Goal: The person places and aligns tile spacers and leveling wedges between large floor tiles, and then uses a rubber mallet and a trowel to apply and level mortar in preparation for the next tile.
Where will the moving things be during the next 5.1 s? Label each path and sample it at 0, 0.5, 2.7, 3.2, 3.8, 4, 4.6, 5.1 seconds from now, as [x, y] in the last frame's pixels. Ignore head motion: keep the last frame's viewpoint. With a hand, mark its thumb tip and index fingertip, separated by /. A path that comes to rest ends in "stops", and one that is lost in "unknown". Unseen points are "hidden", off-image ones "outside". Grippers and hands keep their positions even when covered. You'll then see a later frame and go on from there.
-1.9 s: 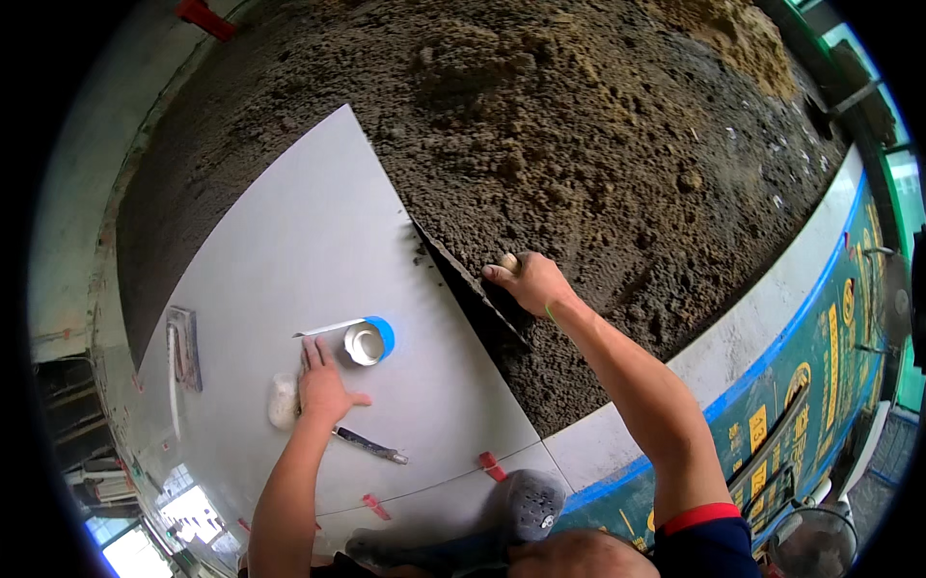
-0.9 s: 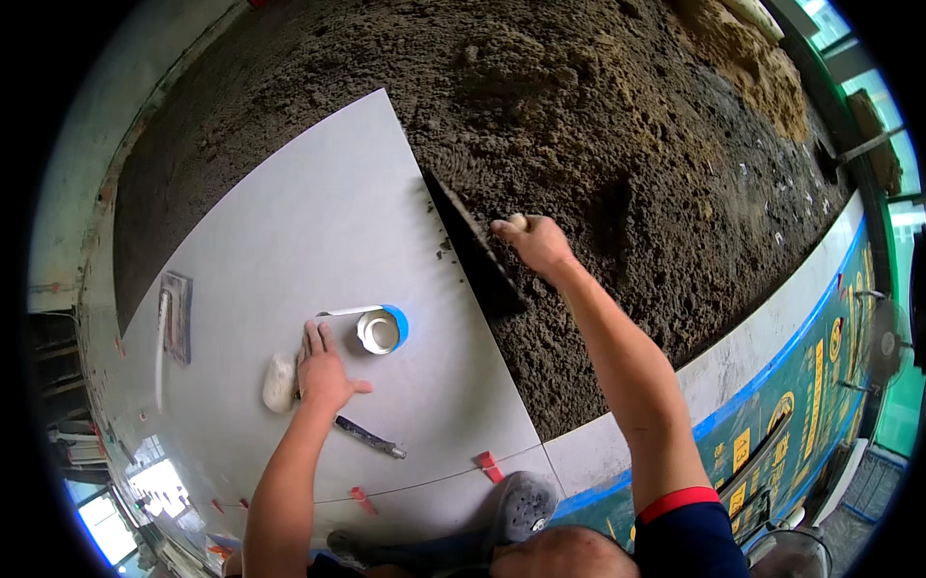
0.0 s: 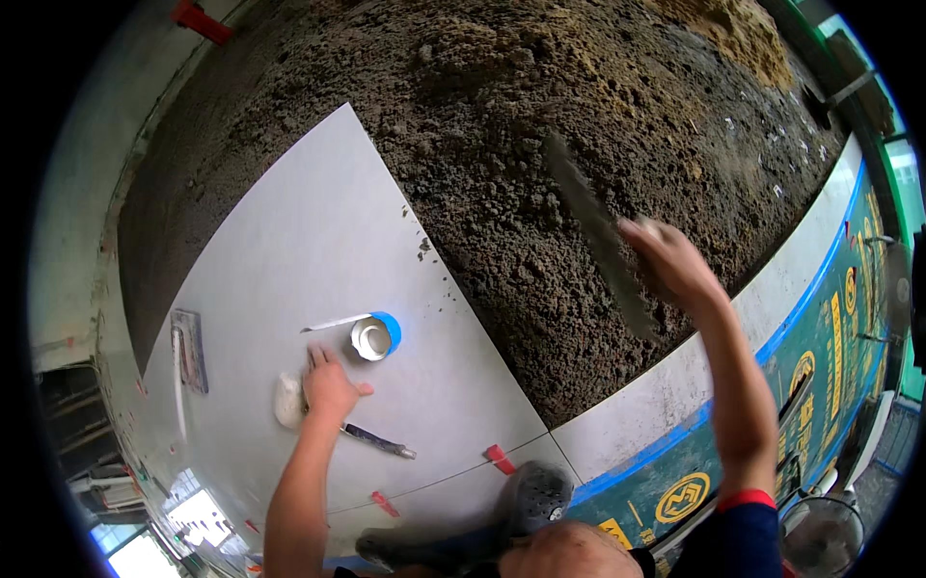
white rubber mallet with dark handle: [315, 416] [315, 416] [495, 277] [494, 274] [597, 234] [688, 210] [627, 220] [490, 266]
long notched metal trowel with wooden handle: [602, 238] [729, 450] [718, 469] stops
left hand: [370, 390]/[331, 365] [424, 225]/[380, 210] [464, 466]/[421, 436] [462, 468]/[420, 438] unknown
right hand: [623, 223]/[641, 252] [730, 466]/[730, 472] [505, 289]/[511, 320] [526, 280]/[523, 306] [599, 233]/[593, 268] [667, 201]/[639, 218] [637, 231]/[626, 268] [488, 288]/[497, 311]

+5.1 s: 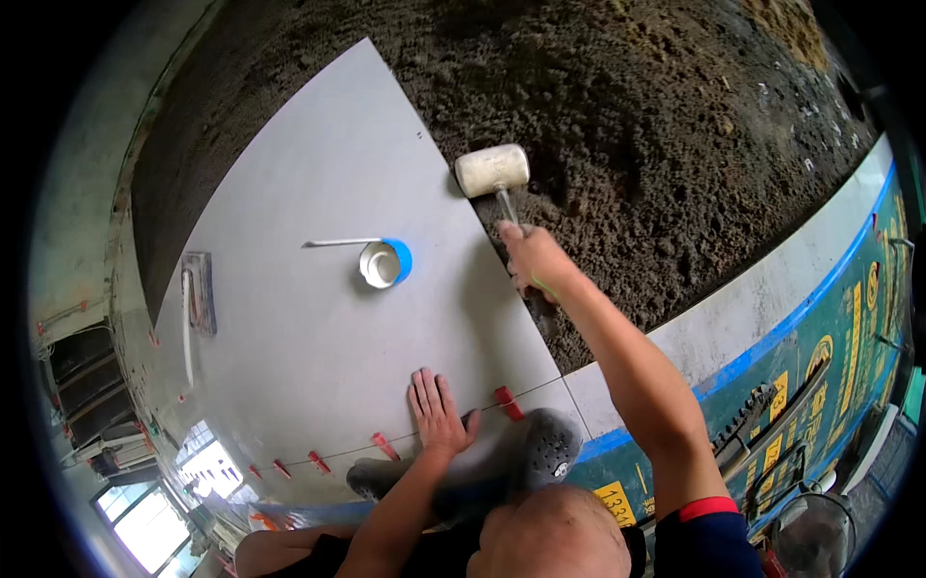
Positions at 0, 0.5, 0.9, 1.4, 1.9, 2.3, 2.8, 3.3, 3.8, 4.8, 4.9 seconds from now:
white rubber mallet with dark handle: [502, 195] [736, 152] [511, 206] [710, 374] [741, 375] [658, 315] [654, 302] [644, 298] [647, 309] [649, 323] [645, 312]
left hand: [475, 415]/[438, 380] [476, 415]/[439, 380] [468, 414]/[432, 378] [540, 388]/[528, 314] [534, 382]/[495, 323] [531, 387]/[492, 329] [530, 393]/[489, 331] [533, 393]/[489, 331] [534, 392]/[492, 329] [528, 394]/[491, 331] [527, 395]/[490, 331]
right hand: [501, 223]/[509, 247] [705, 151]/[686, 168] [514, 238]/[521, 260] [681, 404]/[679, 419] [736, 368]/[729, 389] [656, 288]/[650, 301] [651, 275]/[646, 290] [644, 267]/[637, 294] [641, 282]/[633, 303] [648, 292]/[640, 309] [622, 292]/[619, 310]

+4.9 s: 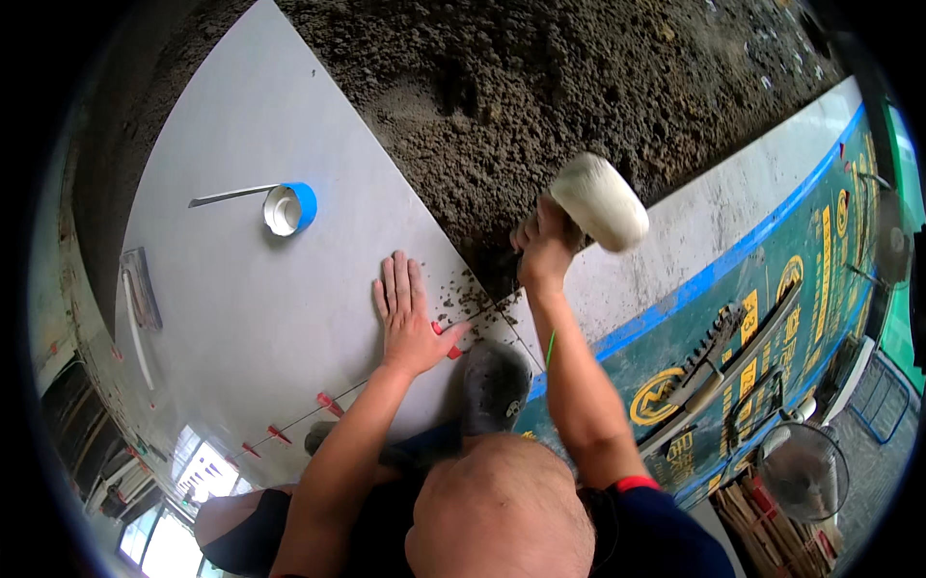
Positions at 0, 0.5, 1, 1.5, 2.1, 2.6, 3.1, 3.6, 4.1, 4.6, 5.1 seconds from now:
white rubber mallet with dark handle: [577, 218] [590, 219] [578, 217] [576, 233] [547, 186] [572, 183] [565, 188] [564, 188] [568, 208] [582, 213] [579, 225]
right hand: [548, 198]/[547, 219] [557, 191]/[558, 213] [547, 190]/[541, 207] [552, 197]/[542, 214] [513, 166]/[541, 158] [532, 152]/[567, 150] [535, 162]/[532, 182] [542, 170]/[536, 168] [537, 177]/[534, 186] [561, 191]/[548, 202] [549, 187]/[542, 212]

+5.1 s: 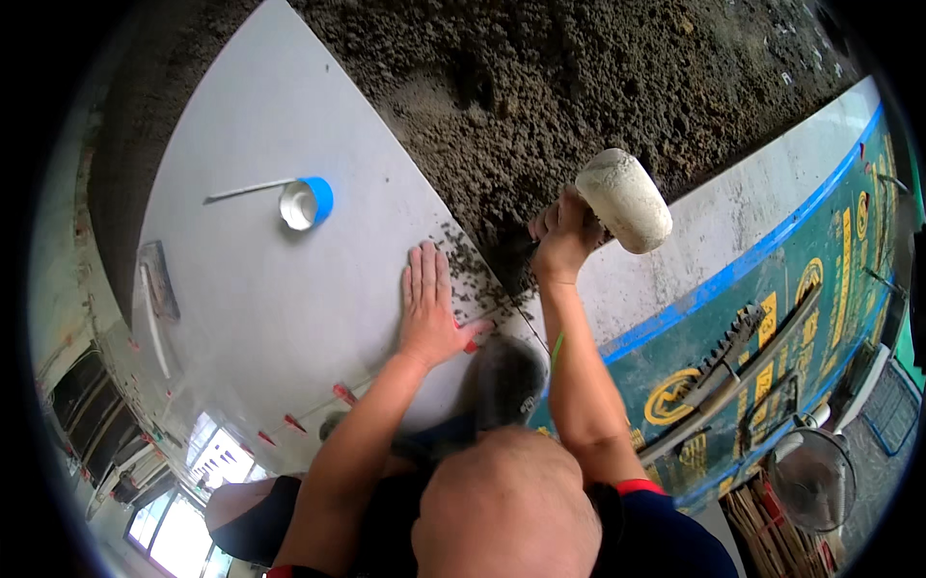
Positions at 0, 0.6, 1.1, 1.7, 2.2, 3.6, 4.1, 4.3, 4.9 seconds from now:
white rubber mallet with dark handle: [599, 214] [726, 320] [661, 375] stops
left hand: [487, 320]/[435, 248] [587, 243]/[530, 190] [478, 325]/[501, 241] [479, 293]/[471, 269] [505, 292]/[492, 279] [486, 295]/[472, 301] [530, 295]/[501, 279] [507, 210]/[484, 218] [482, 261]/[454, 255]
right hand: [569, 174]/[562, 200] [709, 306]/[708, 331] [645, 383]/[660, 391] [551, 331]/[572, 323] [520, 296]/[558, 293] [520, 247]/[543, 262] [562, 352]/[580, 349] [556, 336]/[576, 340] [545, 250]/[565, 272]

